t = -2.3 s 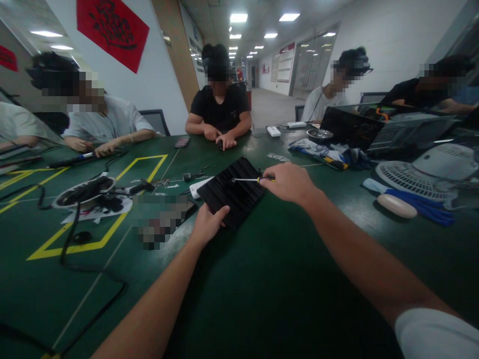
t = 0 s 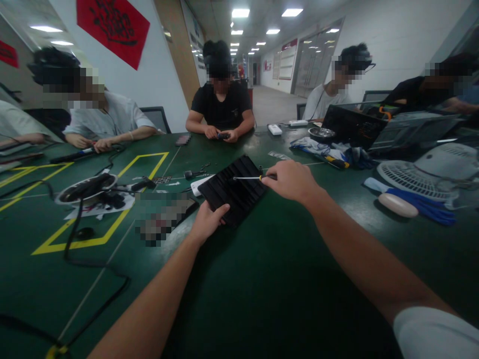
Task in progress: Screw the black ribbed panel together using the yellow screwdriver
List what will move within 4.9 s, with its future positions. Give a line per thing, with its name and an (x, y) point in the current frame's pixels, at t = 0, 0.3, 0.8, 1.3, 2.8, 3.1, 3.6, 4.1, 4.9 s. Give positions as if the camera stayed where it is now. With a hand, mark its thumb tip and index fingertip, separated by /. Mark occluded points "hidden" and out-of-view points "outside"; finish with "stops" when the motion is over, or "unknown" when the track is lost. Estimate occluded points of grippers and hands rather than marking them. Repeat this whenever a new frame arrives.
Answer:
yellow and black screwdriver: (260, 177) (260, 179) (259, 179) (269, 172) (264, 182) stops
right hand: (264, 179)/(266, 180) (263, 180)/(264, 179) (262, 181)/(264, 180) (273, 174)/(276, 173) (267, 181)/(270, 180) stops

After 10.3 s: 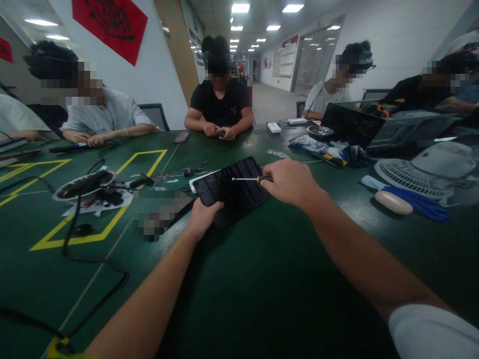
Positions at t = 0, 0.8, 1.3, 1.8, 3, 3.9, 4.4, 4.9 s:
right hand: (263, 179)/(266, 180) (265, 174)/(269, 173) (272, 174)/(266, 171) (268, 172)/(261, 174) (263, 174)/(265, 177) (268, 182)/(263, 178) (272, 176)/(266, 170) (268, 177)/(262, 172)

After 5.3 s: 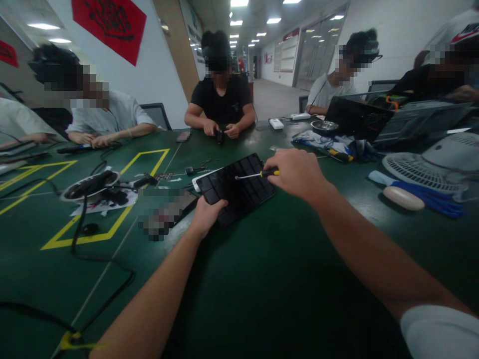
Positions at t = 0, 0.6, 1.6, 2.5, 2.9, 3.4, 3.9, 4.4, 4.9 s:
right hand: (270, 175)/(264, 172) (265, 178)/(266, 175) (263, 176)/(262, 175) (267, 175)/(268, 175) (265, 177)/(266, 177) (265, 177)/(267, 179) (269, 183)/(268, 178) (268, 180)/(267, 177) (265, 177)/(270, 182)

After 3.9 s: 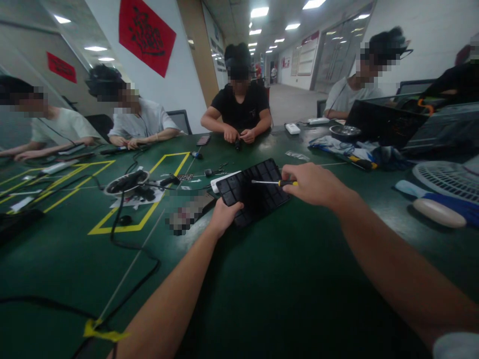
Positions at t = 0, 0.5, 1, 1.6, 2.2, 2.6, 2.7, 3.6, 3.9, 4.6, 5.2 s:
yellow and black screwdriver: (280, 182) (279, 181) (278, 183) (281, 181) (281, 178) (278, 179) (278, 179) (279, 180) (279, 181) (288, 173) (280, 179)
right hand: (286, 187)/(284, 182) (285, 184)/(284, 181) (282, 181)/(286, 186) (286, 181)/(288, 179) (287, 179)/(285, 177) (286, 179)/(283, 179) (286, 179)/(282, 179) (282, 177)/(284, 178) (282, 182)/(282, 180) (297, 174)/(292, 173) (286, 178)/(285, 179)

